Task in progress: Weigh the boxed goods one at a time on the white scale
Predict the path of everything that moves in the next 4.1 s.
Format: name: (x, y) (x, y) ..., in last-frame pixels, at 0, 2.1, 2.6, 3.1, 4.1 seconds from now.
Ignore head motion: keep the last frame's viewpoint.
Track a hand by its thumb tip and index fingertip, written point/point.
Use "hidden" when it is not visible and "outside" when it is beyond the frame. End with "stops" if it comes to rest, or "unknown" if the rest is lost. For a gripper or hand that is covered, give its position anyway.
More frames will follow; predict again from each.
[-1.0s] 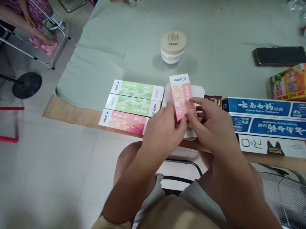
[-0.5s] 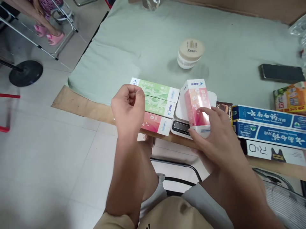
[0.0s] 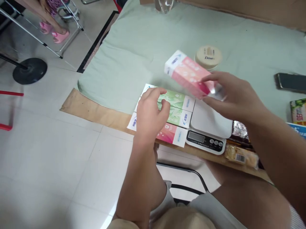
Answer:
pink and white toothpaste box: (194, 78) (173, 83) stops
silver and black R&O box: (304, 170) (304, 170) (304, 170) outside outside
left hand: (160, 102)/(168, 96) (171, 102)/(183, 102) (266, 137)/(285, 145) (297, 168)/(299, 164) (300, 155)/outside

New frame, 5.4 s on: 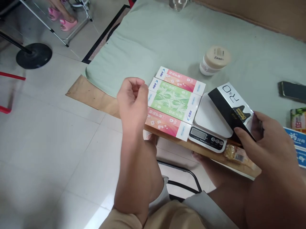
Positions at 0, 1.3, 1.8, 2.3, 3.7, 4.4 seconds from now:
silver and black R&O box: (236, 111) (187, 67) (184, 70) (190, 69) stops
blue Yunnan Baiyao toothpaste box: (295, 139) (295, 139) (295, 139) (295, 139) outside (258, 108)
left hand: (144, 86)/(145, 87) (159, 90)/(164, 81) (171, 95)/(172, 89) (218, 98)/(219, 101) (305, 137)/(305, 122) (235, 96)/(207, 79)
right hand: (234, 128)/(240, 118) (198, 81)/(203, 72) (207, 83)/(193, 81) (303, 126)/(282, 121) outside outside

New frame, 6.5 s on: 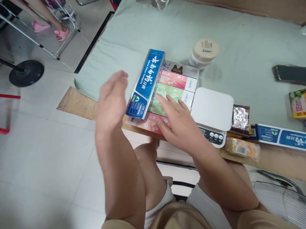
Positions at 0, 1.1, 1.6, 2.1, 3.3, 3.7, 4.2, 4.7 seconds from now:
blue Yunnan Baiyao toothpaste box: (283, 137) outside outside (215, 86) (168, 76) stops
left hand: (130, 76)/(130, 74) (276, 135)/(276, 126) outside (171, 78)/(164, 69) (132, 89)/(135, 87) unknown
right hand: (160, 119)/(153, 97) outside unknown

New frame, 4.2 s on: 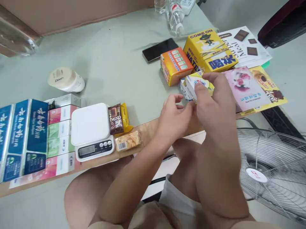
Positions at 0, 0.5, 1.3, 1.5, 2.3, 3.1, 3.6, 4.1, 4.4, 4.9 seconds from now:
yellow Safeguard soap box: (199, 85) (194, 86) (63, 115) (60, 111) (51, 114) stops
white and blue Safeguard soap box: (185, 90) (185, 90) (185, 90) (185, 90) (185, 90) (190, 84) (159, 92) (48, 147) (52, 154) (45, 151)
left hand: (191, 102)/(183, 100) (193, 93)/(187, 93) (34, 155)/(22, 141) (39, 160)/(30, 140) (8, 160)/outside (184, 119)/(184, 115) (159, 110)/(154, 99) unknown
right hand: (196, 83)/(200, 78) (202, 81)/(206, 75) (56, 122)/(61, 100) (55, 115)/(57, 98) (35, 123)/(48, 110) (176, 103)/(181, 90) (153, 109)/(159, 89) (57, 166)/(42, 140) (61, 168)/(51, 148) (52, 174)/(49, 147)

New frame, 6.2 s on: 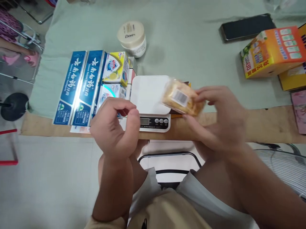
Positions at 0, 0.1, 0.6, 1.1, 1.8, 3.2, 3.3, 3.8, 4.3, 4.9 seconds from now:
clear-wrapped pastry snack: (182, 99) (161, 97) (149, 100) (138, 73) (108, 65) stops
brown cocoa snack packet: (181, 99) (181, 99) (181, 99) (181, 99) (181, 99) (132, 104) (125, 105) (128, 102) (95, 110) (104, 99)
left hand: (134, 109)/(140, 113) (127, 111)/(130, 115) (106, 120)/(108, 125) (75, 101)/(77, 99) (64, 105)/(73, 107) (130, 119)/(137, 111) (122, 121)/(129, 117) (114, 126)/(119, 127) (58, 130)/(59, 131) (70, 127)/(73, 129)
right hand: (188, 114)/(190, 108) (170, 107)/(169, 100) (153, 110)/(154, 97) (141, 84)/(138, 73) (124, 55)/(93, 42) (164, 102)/(148, 92) (165, 102)/(150, 91) (140, 113)/(134, 104) (102, 125)/(94, 107) (113, 123)/(108, 114)

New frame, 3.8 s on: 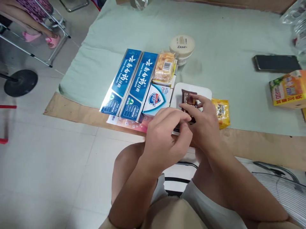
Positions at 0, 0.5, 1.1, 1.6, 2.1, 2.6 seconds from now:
brown cocoa snack packet: (189, 104) (157, 104) (157, 95) stops
yellow snack packet: (221, 113) (221, 113) (221, 113) (222, 109) (227, 99) (200, 101)
left hand: (181, 122)/(191, 125) (136, 116)/(147, 117) (148, 115)/(158, 118) (236, 136)/(241, 129) (204, 118)/(214, 120) (188, 118)/(196, 125)
right hand: (182, 115)/(179, 106) (151, 119)/(150, 101) (169, 120)/(169, 111) (215, 117)/(228, 100) (213, 107)/(221, 89) (184, 112)/(195, 92)

